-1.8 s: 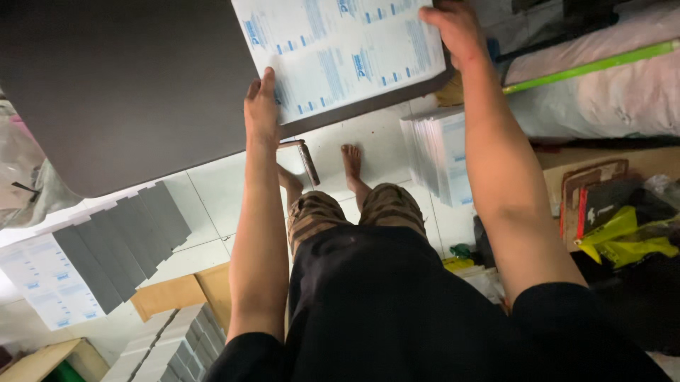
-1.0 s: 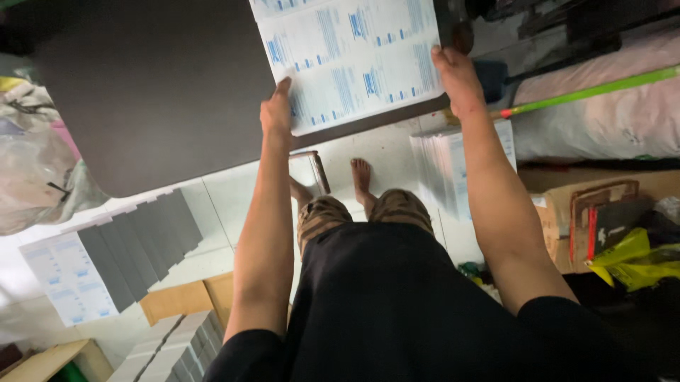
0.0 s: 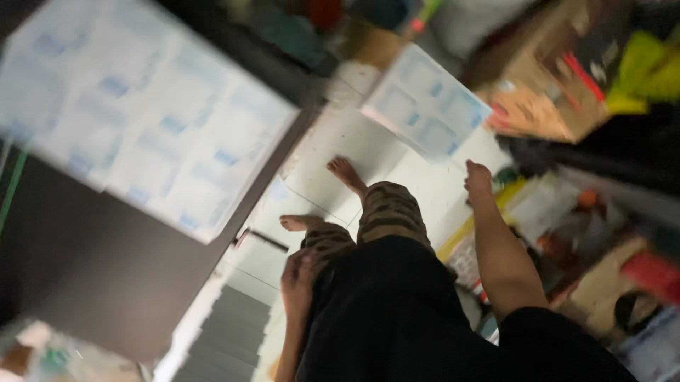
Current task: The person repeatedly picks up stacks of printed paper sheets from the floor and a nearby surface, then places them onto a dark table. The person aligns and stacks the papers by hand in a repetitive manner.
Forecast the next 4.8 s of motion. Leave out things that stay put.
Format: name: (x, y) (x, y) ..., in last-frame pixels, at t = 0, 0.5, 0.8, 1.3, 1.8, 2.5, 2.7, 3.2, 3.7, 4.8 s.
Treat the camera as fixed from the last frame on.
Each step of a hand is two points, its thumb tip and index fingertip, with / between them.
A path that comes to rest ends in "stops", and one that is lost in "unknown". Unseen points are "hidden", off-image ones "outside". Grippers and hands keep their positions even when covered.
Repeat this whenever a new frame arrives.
stack of white sheets with blue print: (430, 103) (420, 113) (422, 114) (427, 114) (429, 111) (454, 76) (422, 118) (210, 250) (192, 244) (152, 251)
left hand: (307, 268)/(307, 261) (335, 233)/(330, 228) (336, 240)/(332, 236) (332, 245)/(330, 242) (333, 240)/(329, 239) (307, 265)/(307, 256) (269, 284)/(291, 270) outside (137, 354)/(144, 355) outside
right hand: (467, 163)/(466, 175) (451, 144)/(455, 155) (453, 138)/(450, 148) (453, 139)/(452, 146) (458, 123)/(457, 135) (432, 156)/(452, 122) (425, 211)/(409, 159) (146, 354)/(133, 301) (137, 322)/(143, 291) (93, 305)/(42, 279)

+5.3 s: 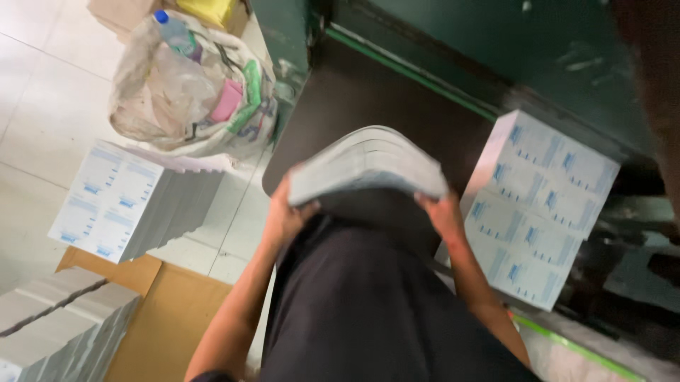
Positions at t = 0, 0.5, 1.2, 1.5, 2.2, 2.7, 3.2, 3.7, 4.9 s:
stack of white sheets with blue print: (368, 168) (367, 182) (365, 176) (365, 178) (364, 165) (366, 159) (367, 176) (362, 164) (342, 179)
left hand: (318, 208)/(302, 168) (309, 221)/(282, 175) (311, 222)/(302, 187) (307, 222)/(287, 184) (298, 212)/(289, 164) (317, 209)/(293, 174) (310, 211)/(285, 174) (301, 202)/(292, 161) (304, 210)/(296, 173)
right hand: (413, 196)/(427, 174) (424, 220)/(436, 189) (420, 207)/(432, 192) (421, 211)/(438, 191) (418, 198)/(428, 157) (415, 190)/(432, 159) (422, 197)/(436, 171) (414, 192)/(424, 152) (390, 201)/(390, 143)

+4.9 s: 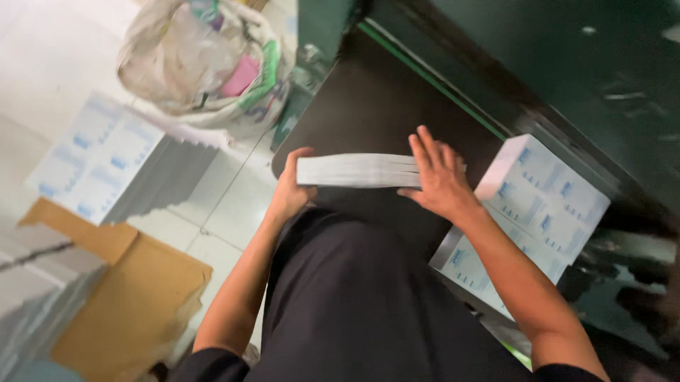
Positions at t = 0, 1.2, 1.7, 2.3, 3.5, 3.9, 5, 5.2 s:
stack of white sheets with blue print: (359, 171) (374, 152) (365, 185) (366, 214) (405, 190) (392, 194) (387, 194) (399, 209)
left hand: (315, 196)/(312, 157) (342, 189)/(327, 156) (348, 190)/(333, 174) (350, 213)/(336, 179) (358, 242)/(326, 194) (357, 239)/(348, 196) (342, 222)/(339, 198) (349, 239)/(328, 196)
right hand: (402, 200)/(413, 142) (393, 187)/(414, 168) (383, 197)/(388, 202) (379, 204)/(384, 207) (419, 251)/(434, 223) (411, 237)/(433, 211) (426, 232)/(440, 209) (425, 241)/(440, 210)

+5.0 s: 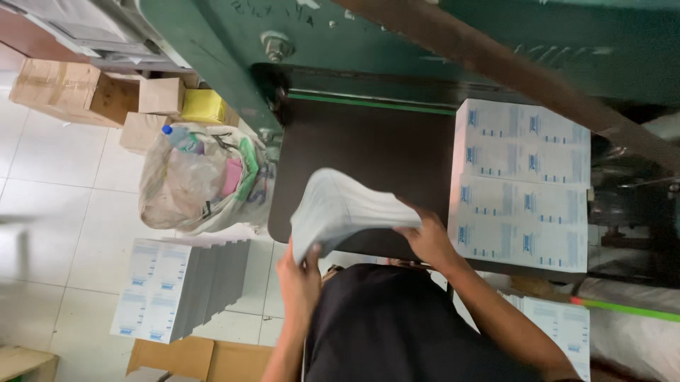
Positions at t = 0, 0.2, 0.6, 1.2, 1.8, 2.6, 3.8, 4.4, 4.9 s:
stack of white sheets with blue print: (345, 210) (362, 218) (361, 202) (356, 198) (358, 207) (367, 213) (371, 201) stops
left hand: (319, 249)/(309, 232) (333, 261)/(303, 234) (335, 239)/(310, 202) (329, 233)/(305, 203) (329, 243)/(311, 209) (333, 248)/(320, 235) (323, 218)/(325, 215) stops
right hand: (394, 226)/(398, 201) (396, 233)/(398, 202) (385, 218)/(392, 183) (386, 224)/(393, 186) (384, 226)/(392, 190) (401, 241)/(392, 164) (412, 204)/(415, 194) stops

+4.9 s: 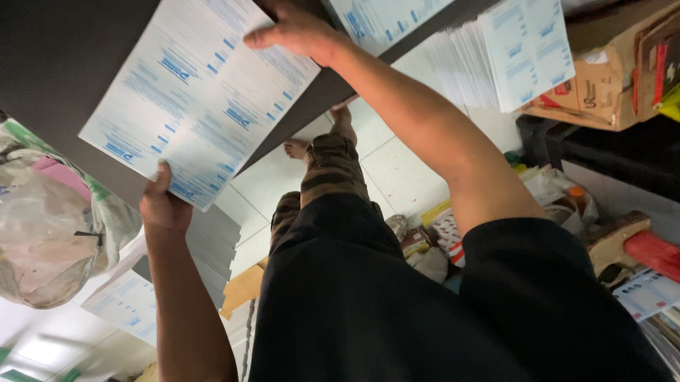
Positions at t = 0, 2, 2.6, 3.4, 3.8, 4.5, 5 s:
stack of white sheets with blue print: (200, 93) outside (202, 108) (188, 112) (204, 122) (215, 142) (219, 157)
left hand: (167, 170)/(168, 155) (357, 84)/(347, 67) (176, 183)/(172, 171) (160, 176)/(162, 171) (161, 178)/(176, 178) (183, 206)/(182, 193) (181, 220)/(170, 198)
right hand: (235, 50)/(231, 17) (401, 120)/(398, 113) outside (278, 58)/(273, 35) (286, 35)/(296, 19) (314, 99)/(321, 89) (284, 134)/(296, 106)

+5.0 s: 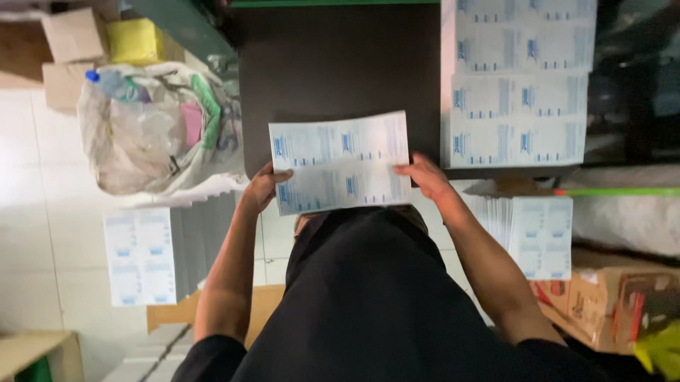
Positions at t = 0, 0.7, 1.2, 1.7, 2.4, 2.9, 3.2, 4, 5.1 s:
stack of white sheets with blue print: (340, 162) (343, 140) (336, 119) (340, 123) (329, 141) (330, 139) (331, 138) (338, 129) (352, 139)
stack of white sheets with blue print: (517, 120) (517, 120) (517, 120) (517, 120) (517, 120) (517, 120) (517, 120) (517, 120) (527, 151)
left hand: (296, 179)/(292, 166) (281, 175)/(251, 134) (291, 156)/(268, 124) (286, 169)/(263, 127) (283, 149)/(283, 150) (283, 149)/(282, 149) (284, 148)/(281, 146) (286, 140)/(267, 134) (455, 146)/(452, 147)
right hand: (386, 173)/(397, 166) (402, 158)/(420, 116) (390, 141)/(397, 103) (401, 144)/(407, 103) (382, 136)/(400, 128) (387, 141)/(403, 139) (391, 137)/(410, 134) (392, 136)/(413, 122) (611, 160)/(609, 151)

